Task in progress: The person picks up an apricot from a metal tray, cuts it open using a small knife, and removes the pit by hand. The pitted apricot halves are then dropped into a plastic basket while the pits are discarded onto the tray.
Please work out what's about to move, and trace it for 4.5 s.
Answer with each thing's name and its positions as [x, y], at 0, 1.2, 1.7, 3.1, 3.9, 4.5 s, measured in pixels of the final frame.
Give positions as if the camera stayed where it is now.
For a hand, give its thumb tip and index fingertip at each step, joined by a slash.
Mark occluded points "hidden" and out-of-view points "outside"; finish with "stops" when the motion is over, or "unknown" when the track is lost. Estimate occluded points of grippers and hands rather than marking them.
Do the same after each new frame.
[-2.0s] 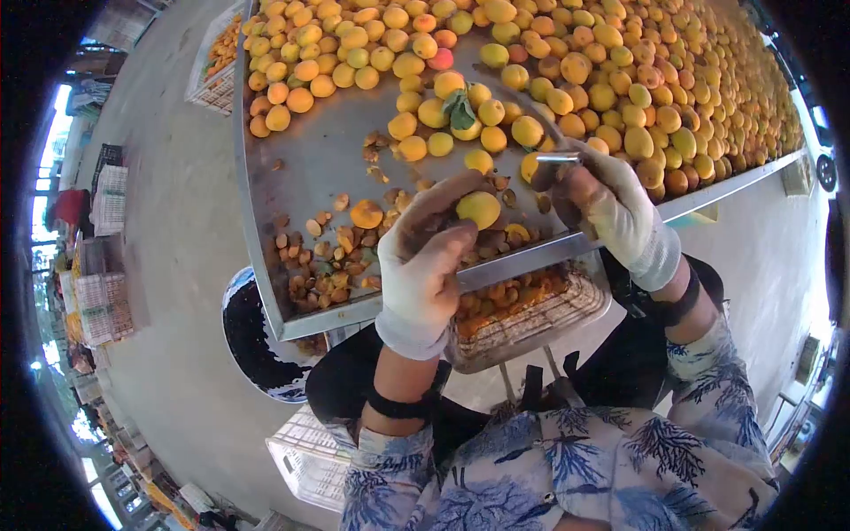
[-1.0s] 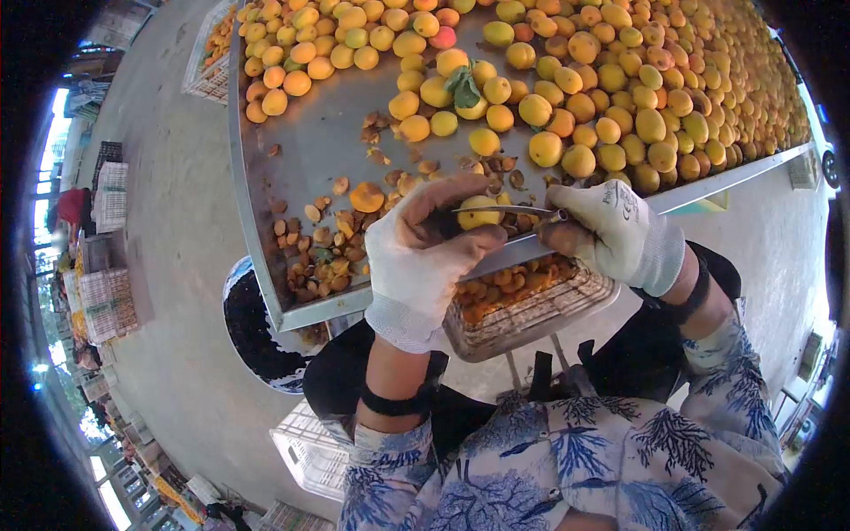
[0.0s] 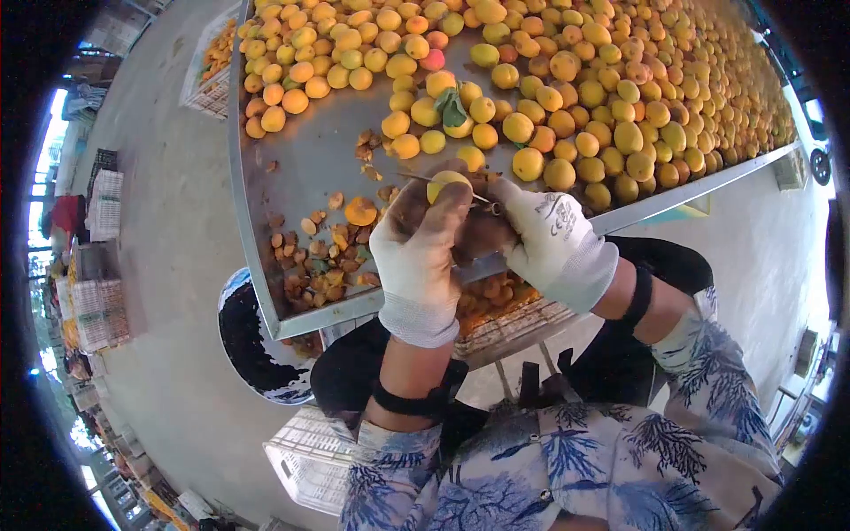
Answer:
curved knife with red handle: [470, 195] [670, 86] [656, 89] [588, 78] [555, 93] [550, 93]
yellow-green apricot: [448, 187] [506, 205] [511, 207] [489, 210] [489, 227] [480, 210]
left hand: [451, 186]/[453, 175] [483, 198]/[508, 189] [492, 198]/[515, 191] [477, 207]/[483, 190] [479, 216]/[491, 204] [496, 209]/[488, 190]
right hand: [485, 223]/[485, 186] [636, 71]/[616, 129] [622, 68]/[584, 133] [564, 65]/[538, 122] [511, 92]/[503, 123] [519, 84]/[516, 111]

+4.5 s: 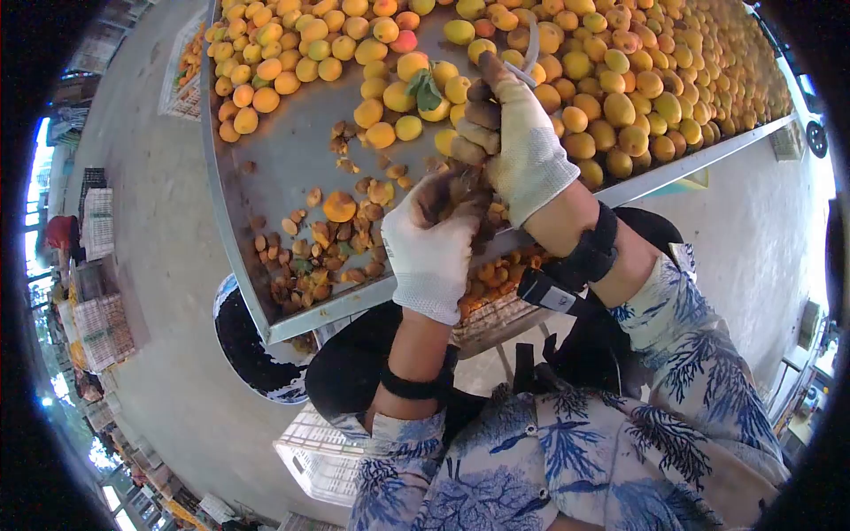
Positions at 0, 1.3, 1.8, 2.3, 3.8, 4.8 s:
curved knife with red handle: [527, 66] [423, 122] [465, 114] [466, 121] [498, 202] [440, 175]
small yellow-orange apricot: [446, 141] [411, 183] [442, 182] [441, 186] [439, 210] [415, 174]
left hand: [476, 197]/[467, 176] [438, 220]/[395, 167] [457, 220]/[417, 155] [462, 218]/[421, 158] [442, 230]/[433, 185] [387, 189]/[438, 161]
right hand: [493, 59]/[491, 89] [424, 179]/[421, 169] [451, 175]/[449, 167] [461, 159]/[465, 180] [514, 231]/[520, 209] [441, 211]/[451, 196]

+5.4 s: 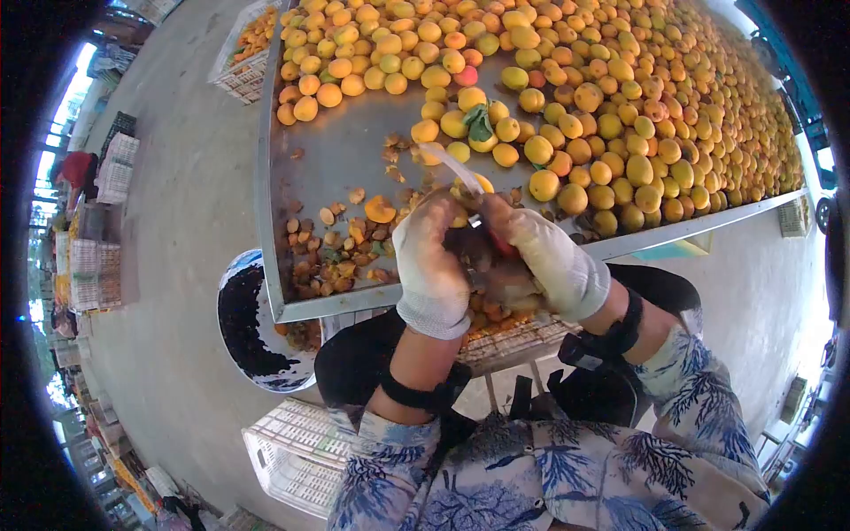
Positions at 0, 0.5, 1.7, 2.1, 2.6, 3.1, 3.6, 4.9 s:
curved knife with red handle: [471, 190] [537, 144] [620, 119] [603, 122] [583, 124] [495, 194] [475, 233] [562, 153]
small yellow-orange apricot: [478, 187] [497, 209] [519, 220] [502, 225] [503, 218] [482, 229] hidden hidden
large yellow apricot: [543, 185] hidden hidden hidden hidden hidden hidden [519, 197]
left hand: [438, 205]/[465, 196] [485, 225]/[477, 200] [511, 228]/[509, 211] [520, 232]/[506, 211] [519, 234]/[502, 202] [502, 232]/[491, 207] [503, 237]/[491, 217] [522, 245]/[493, 186]
right hand: [501, 195]/[482, 254] [516, 190]/[510, 188] [577, 94]/[551, 143] [572, 101]/[540, 138] [556, 116]/[543, 140] [507, 217]/[509, 191] [511, 224]/[498, 203] [536, 212]/[539, 194]

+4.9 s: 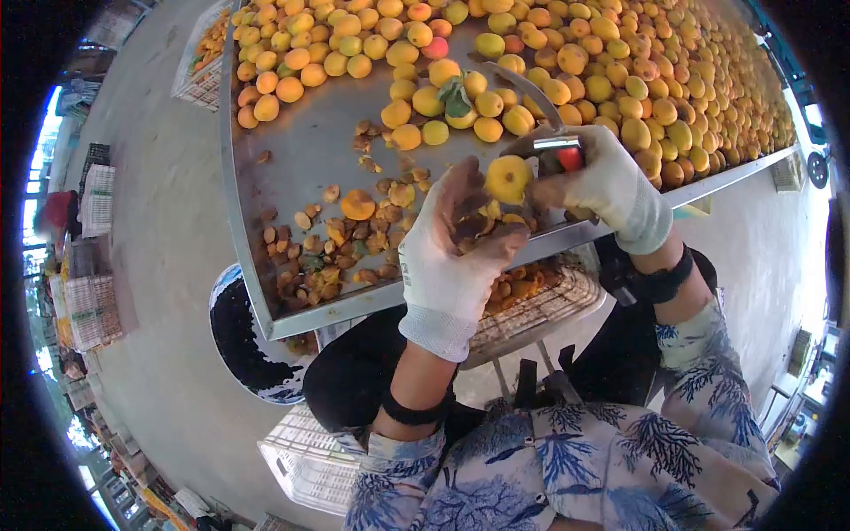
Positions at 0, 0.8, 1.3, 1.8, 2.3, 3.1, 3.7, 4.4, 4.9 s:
curved knife with red handle: [554, 125] [567, 128] [541, 162] [531, 156] [541, 195] [526, 227] [491, 198] [485, 180] [474, 166]
large yellow apricot: [509, 179] [483, 193] [499, 205] [495, 198] [476, 213] [481, 226] [477, 187] [480, 158] [477, 169]
left hand: [517, 234]/[478, 169] [504, 225]/[467, 152] [503, 241]/[484, 163] [515, 238]/[480, 163] [494, 243]/[473, 173] [490, 253]/[483, 194] [488, 181]/[481, 178] [460, 144]/[499, 148] [479, 173]/[485, 167]
right hand: [531, 195]/[531, 172] [569, 153]/[543, 162] [533, 203]/[522, 180] [527, 181]/[513, 211] [542, 228]/[536, 209] [534, 271]/[532, 239] [489, 239]/[476, 235] [491, 207]/[500, 173] [499, 208]/[477, 243]

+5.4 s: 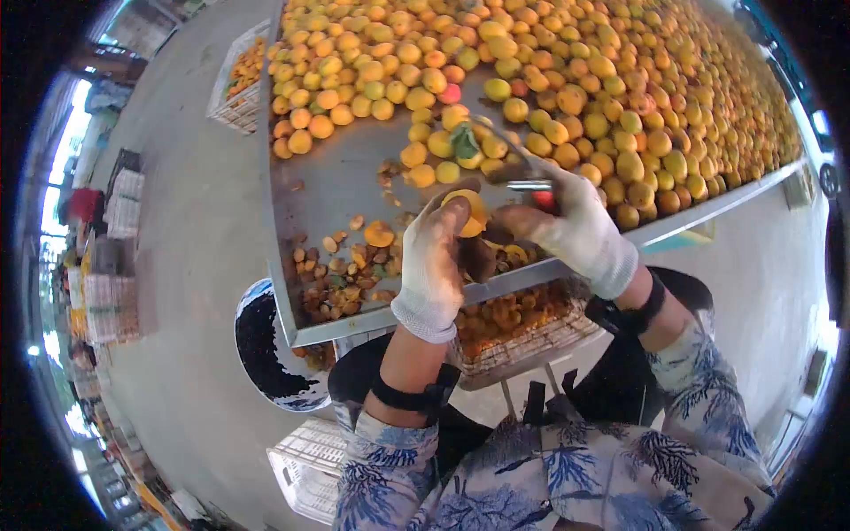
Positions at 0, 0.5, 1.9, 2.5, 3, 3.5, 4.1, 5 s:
curved knife with red handle: [529, 167] [518, 163] [650, 181] [617, 135] [584, 123] [561, 135] [587, 124] [499, 250]
large yellow apricot: [465, 212] [493, 247] [528, 252] [519, 249] [508, 240] [513, 221] [499, 244] [487, 250]
left hand: [445, 203]/[468, 193] [502, 255]/[512, 217] [524, 244]/[534, 234] [516, 241]/[518, 233] [508, 237]/[509, 226] [515, 241]/[509, 209] [503, 239]/[499, 224] [500, 259]/[502, 248]
right hand: [507, 219]/[504, 181] [509, 205]/[502, 202] [606, 165]/[582, 211] [587, 119]/[584, 174] [552, 115]/[552, 150] [543, 131]/[533, 145] [557, 115]/[545, 143] [515, 242]/[506, 225]

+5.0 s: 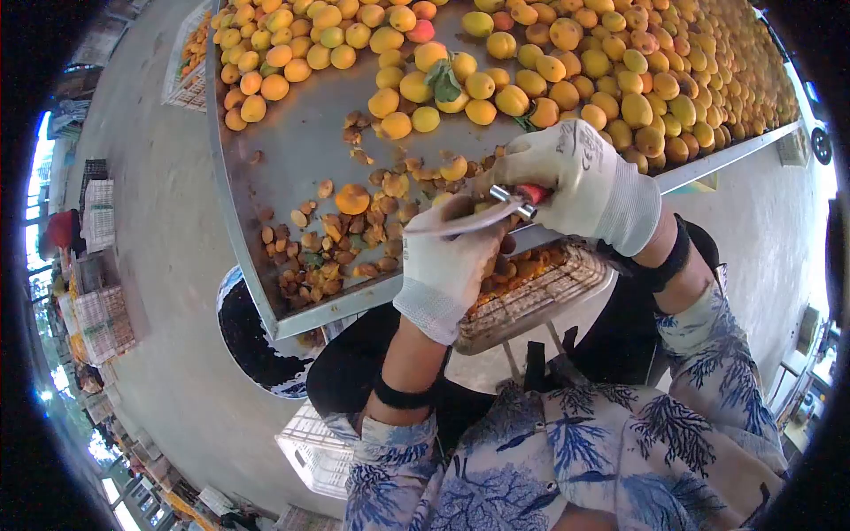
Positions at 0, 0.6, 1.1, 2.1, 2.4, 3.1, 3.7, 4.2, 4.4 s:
curved knife with red handle: [499, 212] [510, 253] [595, 123] [558, 130] [557, 161] [530, 212] [531, 216] [480, 194] [469, 188]
large yellow apricot: [483, 212] [492, 274] hidden hidden hidden hidden hidden hidden hidden
large yellow apricot: hidden [570, 145] [567, 149] [474, 188] [469, 193] [474, 217] [481, 215] [459, 187] [446, 184]
left hand: [501, 223]/[502, 208] [518, 253]/[511, 237] [552, 292]/[556, 261] [489, 218]/[459, 155] [481, 226]/[453, 156] [463, 255]/[474, 170] [466, 246]/[473, 171] [462, 187]/[458, 144] [427, 184]/[435, 147]
right hand: [519, 201]/[506, 181] [527, 232]/[517, 217] [578, 130]/[591, 114] [542, 174]/[541, 133] [557, 191]/[548, 160] [544, 241]/[533, 214] [532, 245]/[524, 229] [484, 228]/[487, 196] [472, 222]/[474, 190]

